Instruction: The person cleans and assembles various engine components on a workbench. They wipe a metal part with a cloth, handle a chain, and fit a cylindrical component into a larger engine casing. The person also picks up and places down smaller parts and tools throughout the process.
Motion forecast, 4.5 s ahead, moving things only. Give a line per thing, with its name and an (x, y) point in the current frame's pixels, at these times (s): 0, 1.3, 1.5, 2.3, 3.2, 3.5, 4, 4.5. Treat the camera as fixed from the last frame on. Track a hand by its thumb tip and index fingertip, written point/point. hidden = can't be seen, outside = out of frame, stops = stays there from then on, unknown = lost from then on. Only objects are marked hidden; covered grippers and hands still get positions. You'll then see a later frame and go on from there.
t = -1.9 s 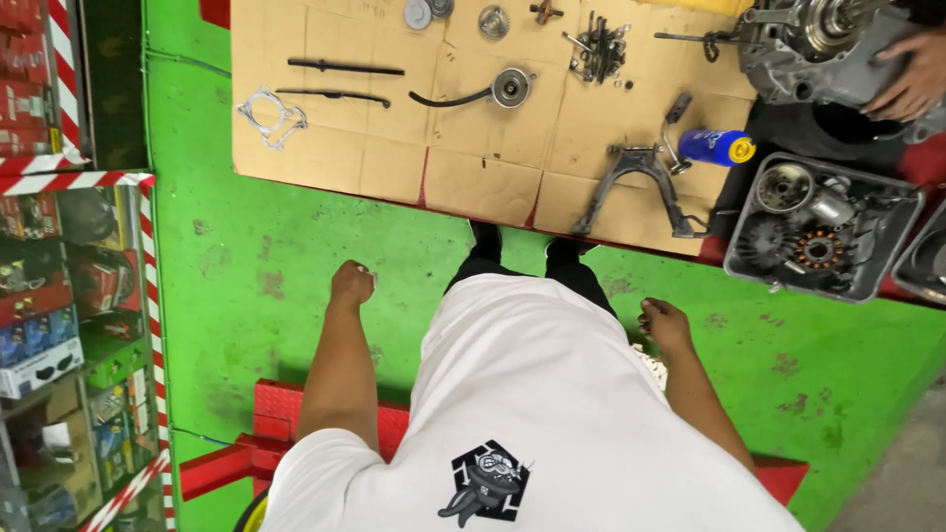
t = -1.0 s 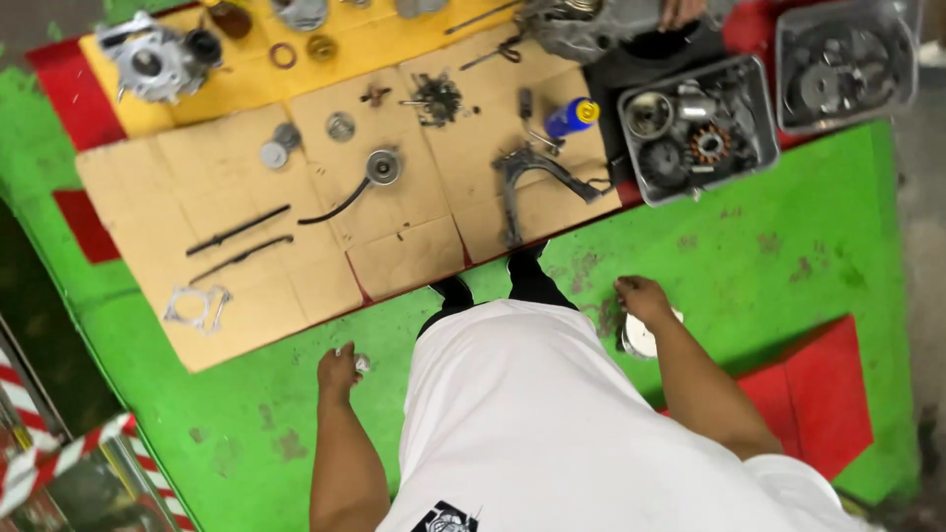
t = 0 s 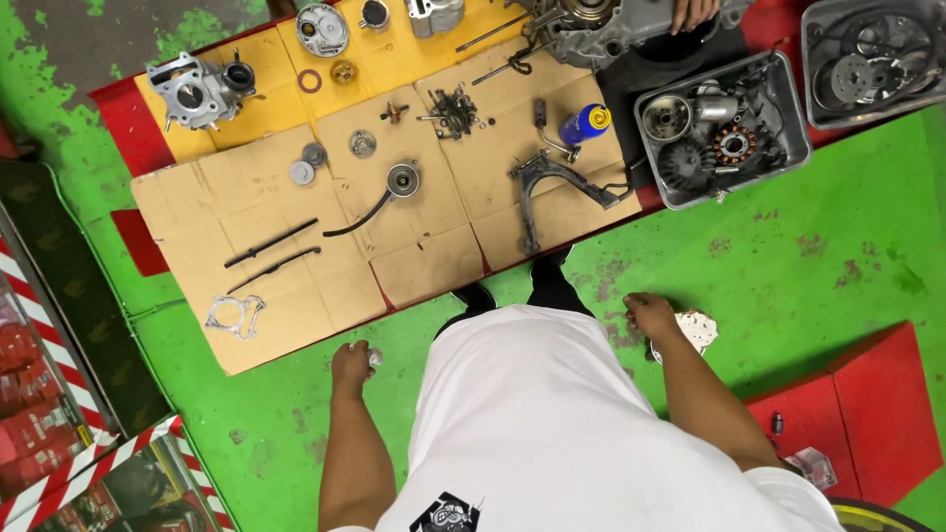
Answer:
small crumpled white cloth: (374, 358) (372, 359) (371, 360) (373, 363) (411, 390) (482, 414) (532, 412) (633, 162)
left hand: (365, 342)/(364, 352) (364, 344)/(363, 356) (364, 345)/(364, 356) (363, 348)/(366, 359) (399, 375)/(403, 386) (470, 401)/(475, 412) (519, 398)/(519, 413) (694, 153)/(652, 154)
right hand: (621, 299)/(627, 300) (625, 295)/(630, 295) (626, 293)/(630, 293) (621, 287)/(627, 286) (679, 125)/(687, 87) (663, 55)/(647, 9) (592, 180)/(577, 164) (638, 175)/(621, 153)

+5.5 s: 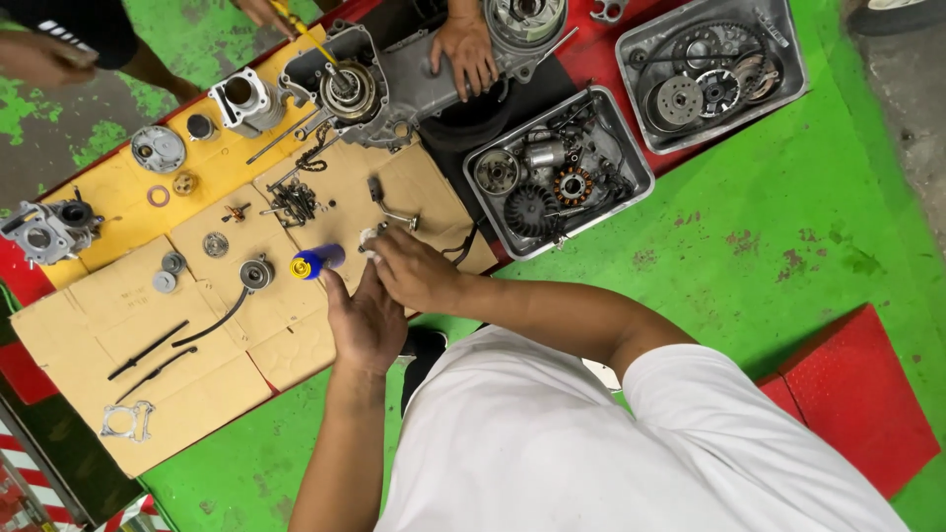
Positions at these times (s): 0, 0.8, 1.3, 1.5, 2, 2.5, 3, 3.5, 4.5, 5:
small crumpled white cloth: (368, 239) (376, 235) (371, 246) (376, 245) (380, 285) (356, 291) (381, 254) (397, 216) (403, 221) (402, 240)
left hand: (321, 277)/(383, 240) (318, 266)/(370, 234) (325, 271)/(372, 239) (331, 269)/(374, 246) (356, 272)/(367, 253) (363, 278)/(357, 270) (407, 270)/(386, 240) (405, 225)/(368, 208) (427, 249)/(415, 219) (377, 222)/(367, 216)
right hand: (375, 257)/(370, 245) (375, 244)/(373, 229) (373, 265)/(375, 254) (378, 249)/(371, 234) (380, 283)/(360, 274) (375, 275)/(363, 262) (381, 196)/(356, 174) (402, 226)/(375, 217) (446, 163)/(376, 163) (386, 256)/(364, 223)

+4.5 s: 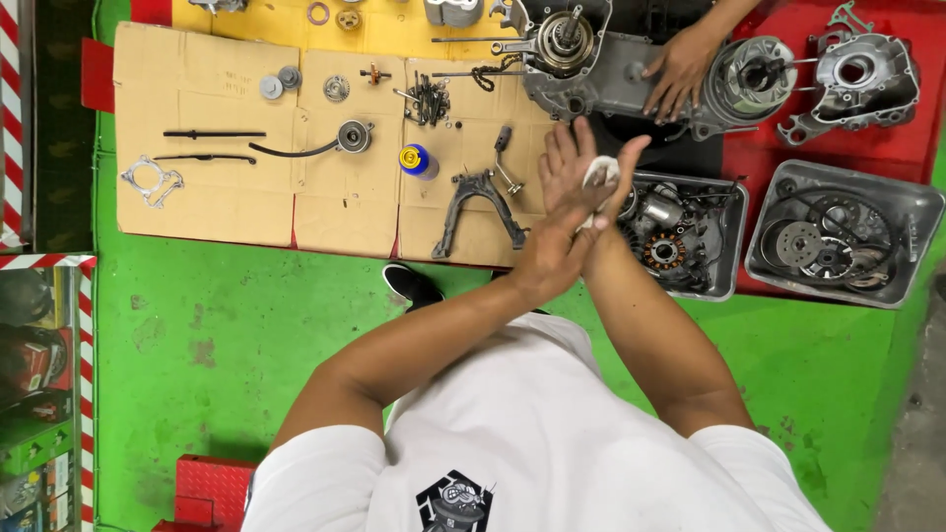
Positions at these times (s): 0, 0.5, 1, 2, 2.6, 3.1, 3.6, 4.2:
small crumpled white cloth: (600, 177) (551, 194) (587, 184) (615, 166) (573, 149) (533, 163) (498, 176) (528, 254)
left hand: (601, 214)/(611, 183) (548, 164)/(537, 154) (579, 218)/(589, 185) (598, 208)/(618, 177) (574, 181)/(591, 157) (615, 175)/(612, 145) (565, 171)/(557, 156) (530, 162)/(517, 135)
right hand: (640, 157)/(575, 117) (543, 196)/(530, 158) (647, 156)/(587, 129) (673, 150)/(581, 115) (643, 161)/(541, 142) (558, 169)/(498, 161) (542, 191)/(524, 184) (518, 224)/(509, 225)

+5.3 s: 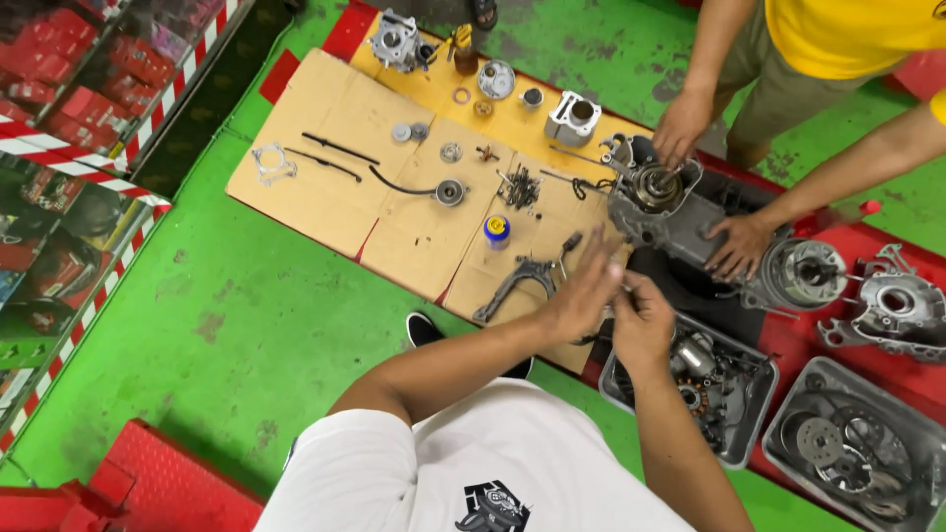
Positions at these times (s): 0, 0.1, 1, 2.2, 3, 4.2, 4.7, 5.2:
small crumpled white cloth: (621, 296) (630, 279) (623, 275) (421, 340) (381, 387) (385, 369) stops
left hand: (616, 261)/(618, 233) (628, 291)/(628, 250) (625, 279)/(632, 242) (418, 333)/(418, 325) (385, 368)/(380, 368) (383, 354)/(385, 356) (377, 365)/(384, 358) (380, 363)/(387, 357)
right hand: (610, 285)/(610, 275) (626, 275)/(629, 267) (621, 269)/(615, 266) (624, 367)/(628, 366) (637, 407)/(638, 411) (633, 416)/(628, 420) stops

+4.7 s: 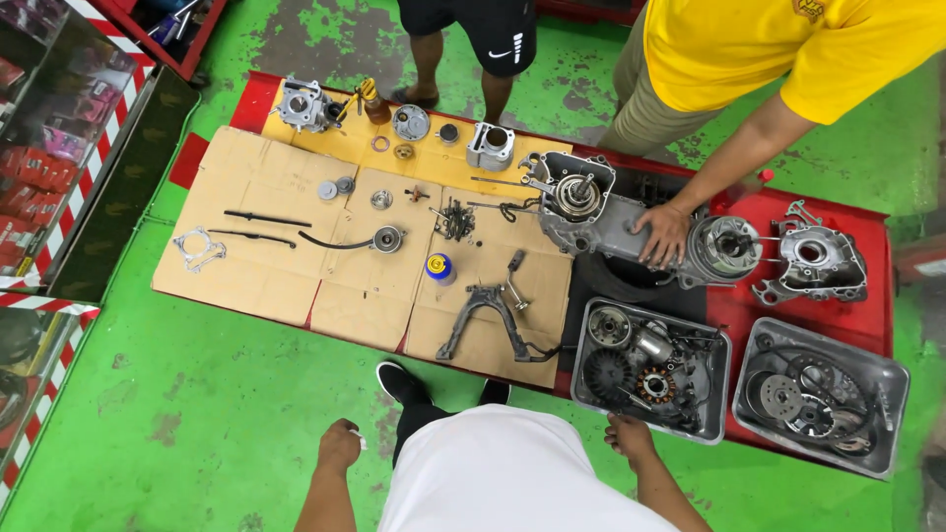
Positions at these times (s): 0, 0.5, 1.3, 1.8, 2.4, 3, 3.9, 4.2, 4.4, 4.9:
small crumpled white cloth: (359, 439) (362, 440) (361, 437) (354, 441) (349, 440) (349, 440) (354, 447) (342, 466) (339, 450) (420, 269)
left hand: (349, 436)/(356, 426) (352, 434)/(359, 424) (352, 428)/(350, 431) (354, 422)/(343, 437) (349, 424)/(338, 423) (350, 422)/(343, 424) (356, 423)/(347, 429) (344, 443)/(336, 451) (342, 425)/(333, 430) (419, 253)/(425, 212)
right hand: (608, 413)/(607, 419) (607, 419)/(606, 423) (605, 417)/(607, 423) (607, 423)/(609, 429) (607, 427)/(608, 434) (600, 429)/(600, 437) (563, 235)/(640, 197) (567, 250)/(626, 210) (588, 251)/(651, 216) (593, 275)/(631, 232)

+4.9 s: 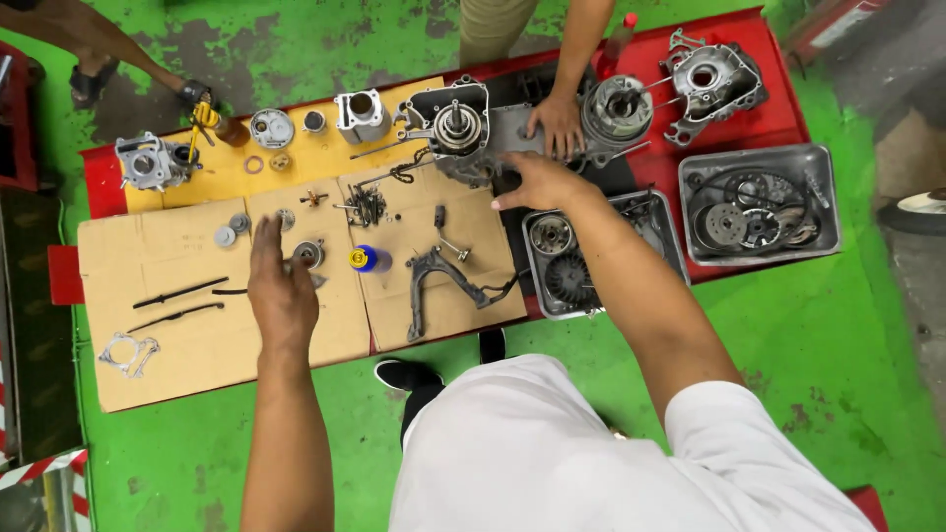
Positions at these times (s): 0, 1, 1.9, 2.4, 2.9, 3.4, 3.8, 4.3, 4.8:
small crumpled white cloth: (313, 279) hidden (358, 240) (350, 170) (338, 312) (331, 399) (341, 501) (322, 387) (327, 453)
left hand: (304, 265)/(286, 223) (511, 232)/(520, 172) (291, 204)/(239, 193) (389, 158)/(364, 111) (360, 443)/(335, 435) (350, 362)/(323, 357) (375, 455)/(349, 454) (346, 357)/(322, 349) (358, 421)/(338, 416)
right hand: (491, 201)/(511, 142) (468, 183)/(472, 121) (551, 179)/(544, 137) (507, 220)/(504, 167) (600, 450)/(615, 452) (565, 314)/(578, 301) (592, 392)/(607, 389) (580, 393)/(593, 392) (605, 463)/(608, 470)

